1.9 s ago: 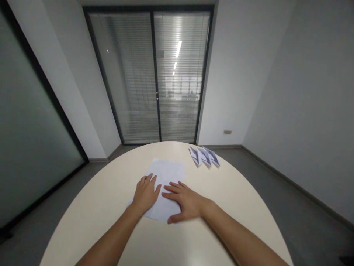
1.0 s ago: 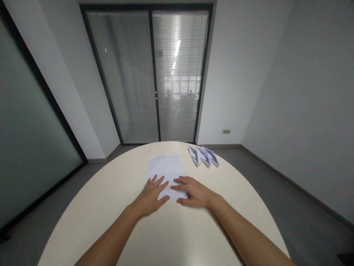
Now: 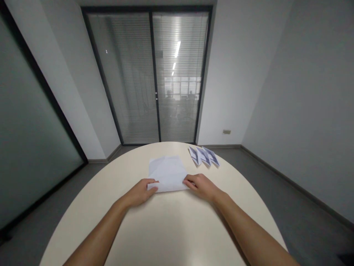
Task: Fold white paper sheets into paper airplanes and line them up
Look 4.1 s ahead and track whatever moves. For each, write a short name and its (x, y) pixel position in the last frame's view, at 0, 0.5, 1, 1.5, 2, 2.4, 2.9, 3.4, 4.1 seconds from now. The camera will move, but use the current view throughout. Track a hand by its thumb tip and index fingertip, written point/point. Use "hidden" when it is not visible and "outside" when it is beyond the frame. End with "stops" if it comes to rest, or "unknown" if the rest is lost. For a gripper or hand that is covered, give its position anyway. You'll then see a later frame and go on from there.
white paper sheet: (168, 177) (168, 176) (171, 174) (171, 173) (170, 172) (171, 173) (171, 176) (173, 186) (174, 195)
left hand: (159, 188)/(161, 186) (158, 182)/(157, 187) (158, 184)/(159, 182) (156, 180)/(151, 184) (154, 178)/(149, 183) (156, 181)/(155, 178) (153, 181)/(150, 166) (162, 190)/(163, 177) (172, 198)/(174, 181)
right hand: (184, 183)/(184, 186) (187, 184)/(187, 186) (188, 176)/(188, 180) (188, 178)/(194, 180) (188, 177)/(192, 178) (190, 175)/(191, 175) (190, 175)/(189, 171) (191, 178)/(189, 173) (177, 193)/(177, 176)

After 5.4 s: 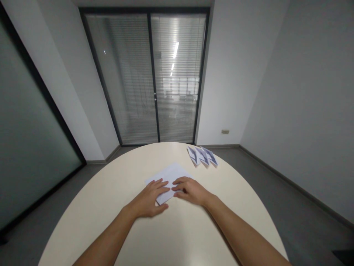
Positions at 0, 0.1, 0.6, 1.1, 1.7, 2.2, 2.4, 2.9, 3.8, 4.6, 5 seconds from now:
left hand: (165, 207)/(171, 189) (165, 204)/(170, 190) (163, 189)/(165, 190) (160, 185)/(162, 177) (158, 186)/(163, 180) (166, 190)/(166, 181) (166, 191)/(165, 179) (164, 189)/(162, 179) (164, 192)/(166, 182) (165, 196)/(169, 186) (165, 197)/(175, 188)
right hand: (175, 195)/(171, 190) (176, 194)/(172, 191) (176, 190)/(174, 191) (176, 197)/(171, 185) (177, 198)/(170, 190) (177, 199)/(168, 194) (178, 199)/(169, 193) (177, 197)/(170, 191) (178, 199)/(175, 191) (178, 183)/(177, 174) (179, 185)/(176, 179)

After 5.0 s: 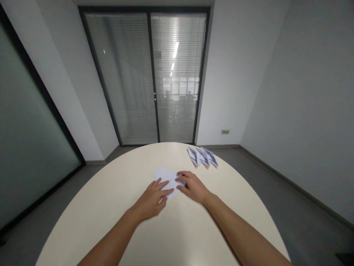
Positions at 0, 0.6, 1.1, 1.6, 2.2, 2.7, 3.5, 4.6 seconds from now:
white paper sheet: (171, 183) (171, 182) (171, 182) (171, 182) (167, 192) (171, 191) (172, 196) (171, 190)
left hand: (164, 198)/(174, 189) (169, 195)/(173, 187) (169, 195)/(173, 187) (168, 195)/(172, 188) (165, 192)/(168, 184) (168, 194)/(171, 189) (171, 208)/(176, 195) (164, 201)/(170, 191)
right hand: (178, 186)/(175, 180) (173, 195)/(173, 179) (172, 195)/(172, 179) (173, 196)/(172, 179) (174, 203)/(167, 194) (172, 206)/(171, 181) (173, 200)/(172, 179) (181, 199)/(178, 194)

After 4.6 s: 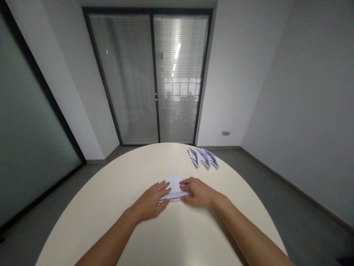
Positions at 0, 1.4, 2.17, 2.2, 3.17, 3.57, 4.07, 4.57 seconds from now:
white paper sheet: (174, 190) (172, 189) (173, 186) (173, 186) (170, 192) (169, 192) (169, 189) (172, 183)
left hand: (167, 201)/(173, 191) (164, 196)/(174, 192) (174, 197)/(173, 186) (174, 197)/(172, 186) (171, 195)/(168, 188) (170, 195)/(168, 189) (173, 202)/(172, 193) (170, 196)/(176, 194)
right hand: (184, 200)/(181, 194) (179, 194)/(171, 183) (176, 199)/(176, 182) (176, 200)/(176, 183) unknown

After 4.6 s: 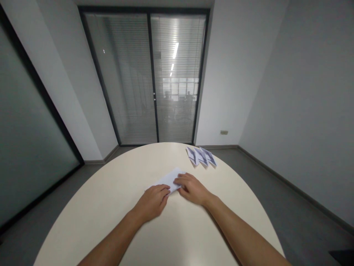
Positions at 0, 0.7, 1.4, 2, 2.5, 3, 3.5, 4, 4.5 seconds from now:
white paper sheet: (169, 183) (171, 179) (169, 177) (169, 186) (169, 188) (173, 194) (173, 189) (170, 186) (170, 186)
left hand: (168, 195)/(173, 193) (159, 183)/(160, 184) (155, 179)/(155, 177) (154, 185)/(154, 176) (161, 190)/(168, 187) (169, 194)/(175, 193) (168, 195)/(171, 185) (161, 191)/(157, 180) (152, 186)/(151, 180)
right hand: (181, 190)/(174, 184) (181, 181)/(179, 178) (183, 174)/(183, 174) (186, 177)/(185, 171) (175, 189)/(171, 179) (176, 193)/(170, 182) (177, 191)/(175, 179) (180, 188)/(180, 176) (183, 189)/(180, 176)

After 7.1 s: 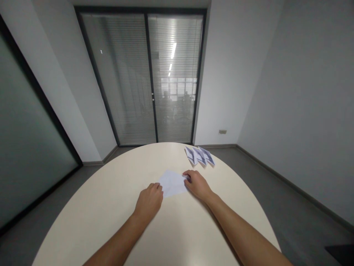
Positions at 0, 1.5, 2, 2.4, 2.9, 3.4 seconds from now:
left hand: (161, 191)/(162, 192) (165, 193)/(163, 188) (164, 191)/(164, 188) (164, 188)/(162, 187) (157, 185)/(159, 184) (156, 187)/(159, 181)
right hand: (187, 181)/(183, 175) (179, 189)/(182, 184) (179, 190)/(181, 183) (181, 183)/(181, 181) (184, 179)/(183, 180) (184, 180)/(183, 175)

